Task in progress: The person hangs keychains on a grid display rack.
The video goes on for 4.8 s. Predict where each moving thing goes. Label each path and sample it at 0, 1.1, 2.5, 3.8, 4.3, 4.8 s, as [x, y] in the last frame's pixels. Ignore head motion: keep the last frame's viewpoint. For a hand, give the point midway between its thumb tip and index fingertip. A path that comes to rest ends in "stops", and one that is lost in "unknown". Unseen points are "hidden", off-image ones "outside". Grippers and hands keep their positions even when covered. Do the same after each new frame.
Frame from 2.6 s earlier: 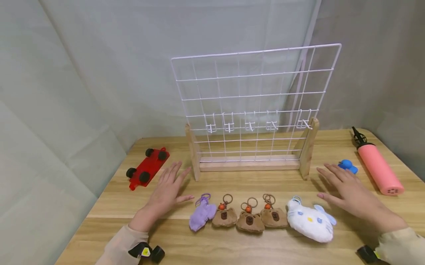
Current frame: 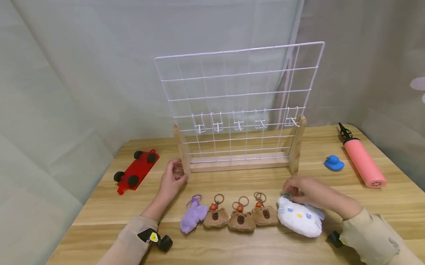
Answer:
white cat plush keychain: [300, 218] [300, 218] [300, 220] [297, 187] [294, 170] [290, 156]
right hand: [280, 197] [281, 199] [291, 187] [298, 163] [298, 147] [297, 133]

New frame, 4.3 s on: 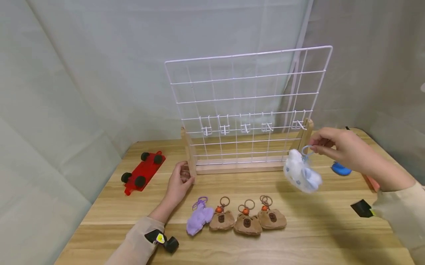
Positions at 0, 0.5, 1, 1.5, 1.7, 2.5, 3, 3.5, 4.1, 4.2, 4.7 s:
white cat plush keychain: [301, 173] [297, 158] [297, 152] stops
right hand: [306, 150] [304, 136] [301, 129] [301, 129] [301, 129] [312, 127] [309, 137] [297, 153] [278, 171] [275, 174] [265, 186]

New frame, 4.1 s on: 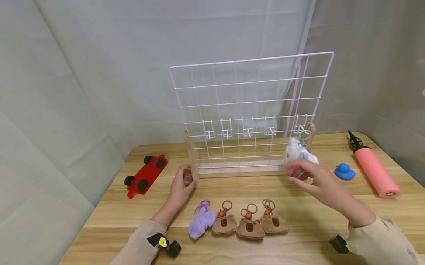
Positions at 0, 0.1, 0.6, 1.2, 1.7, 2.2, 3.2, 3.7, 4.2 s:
right hand: [281, 175] [278, 178] [268, 189] [265, 201] [264, 204] [264, 205] [267, 206] [266, 204] [269, 200]

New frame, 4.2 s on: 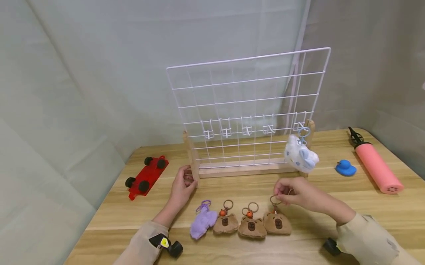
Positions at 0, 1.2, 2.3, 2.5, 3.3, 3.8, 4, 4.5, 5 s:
brown capybara plush keychain: [277, 224] [273, 196] [274, 159] [272, 155] [271, 153] [269, 154] [267, 152] stops
right hand: [270, 198] [272, 179] [274, 137] [272, 134] [268, 133] [268, 132] [268, 132] [272, 130] [274, 131]

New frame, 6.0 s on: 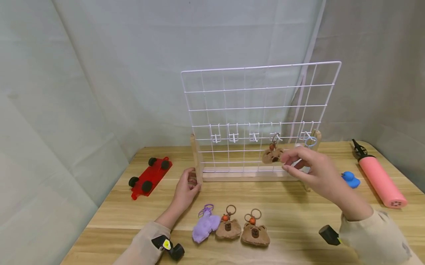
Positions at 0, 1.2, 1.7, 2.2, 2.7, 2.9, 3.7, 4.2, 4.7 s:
right hand: [276, 165] [260, 191] [254, 198] [249, 203] [248, 210] [248, 212] stops

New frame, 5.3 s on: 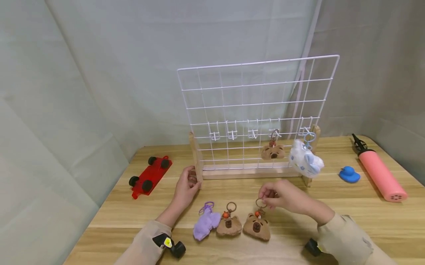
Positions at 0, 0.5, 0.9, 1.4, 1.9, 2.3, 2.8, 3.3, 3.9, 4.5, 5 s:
brown capybara plush keychain: [257, 227] [263, 207] [264, 202] [266, 192] [262, 177] [255, 165] [254, 158] stops
right hand: [255, 202] [259, 192] [263, 183] [264, 172] [260, 158] [255, 143] [251, 138] [249, 137] [248, 138] [249, 136] [253, 129]

